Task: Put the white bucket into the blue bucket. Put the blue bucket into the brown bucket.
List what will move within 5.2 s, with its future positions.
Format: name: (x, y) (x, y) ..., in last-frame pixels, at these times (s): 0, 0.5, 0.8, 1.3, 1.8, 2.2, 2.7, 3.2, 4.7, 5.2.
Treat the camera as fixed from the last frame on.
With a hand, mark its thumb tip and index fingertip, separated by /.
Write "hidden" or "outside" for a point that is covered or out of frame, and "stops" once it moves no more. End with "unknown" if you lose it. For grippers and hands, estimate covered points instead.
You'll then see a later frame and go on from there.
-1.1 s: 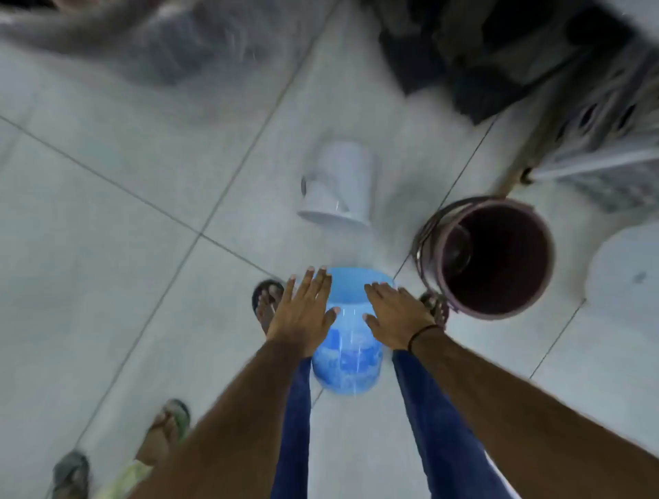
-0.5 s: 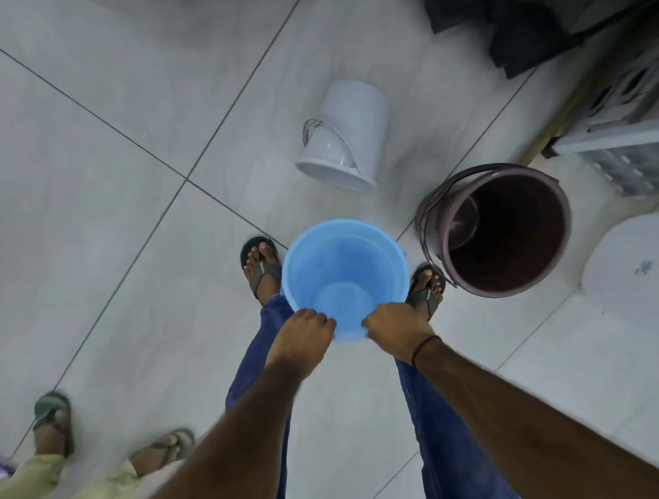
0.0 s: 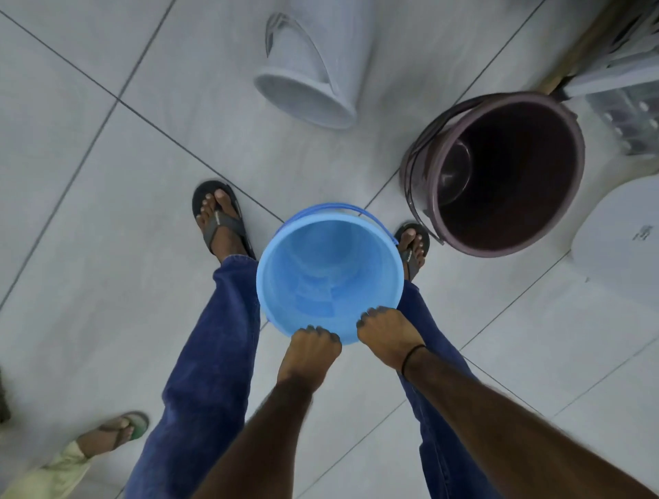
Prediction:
small white bucket: (317, 60) (317, 60) (317, 60) (334, 30) (288, 26) (315, 67) (325, 60) (347, 178) (315, 265) (487, 150)
blue bucket: (329, 275) (330, 274) (330, 274) (330, 274) (330, 274) (330, 274) (330, 274) (330, 274) (317, 266) (510, 154)
left hand: (304, 356)/(318, 353) (365, 275)/(365, 281) (352, 135)/(351, 142) (333, 93)/(336, 90) (286, 75)/(300, 61) (276, 114)/(292, 113) (287, 103)/(300, 109) (306, 396)/(321, 335) (252, 307)/(252, 300) (510, 189)/(446, 157)
right hand: (382, 329)/(375, 332) (423, 246)/(406, 239) (368, 48)/(345, 38) (283, 36)/(289, 56) outside/(343, 19) (360, 93)/(355, 103) (382, 98)/(372, 107) (506, 329)/(474, 331) (381, 279)/(395, 271) outside

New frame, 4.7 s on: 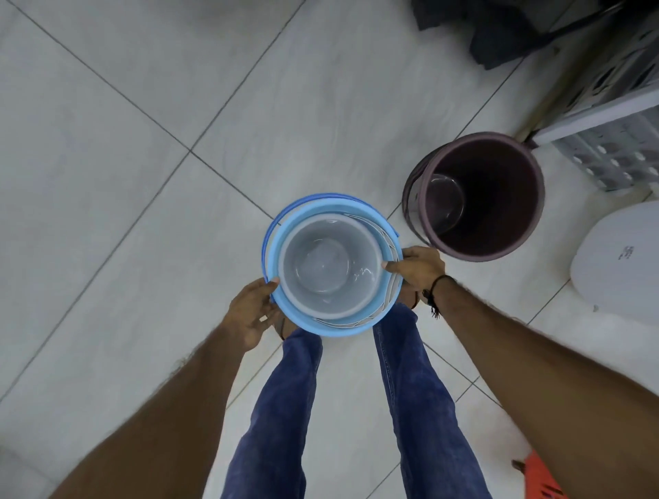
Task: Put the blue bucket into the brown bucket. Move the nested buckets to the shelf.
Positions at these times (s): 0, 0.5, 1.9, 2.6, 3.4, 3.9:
small white bucket: (329, 266) (500, 112) (562, 119) hidden hidden hidden
blue bucket: (332, 268) (441, 152) (478, 172) hidden hidden hidden
brown bucket: (477, 197) (477, 197) hidden hidden hidden outside
left hand: (280, 279)/(280, 280) (392, 116)/(378, 118) (469, 119)/(446, 138) unknown
right hand: (381, 266)/(391, 261) (595, 141)/(603, 136) (597, 140)/(595, 151) unknown

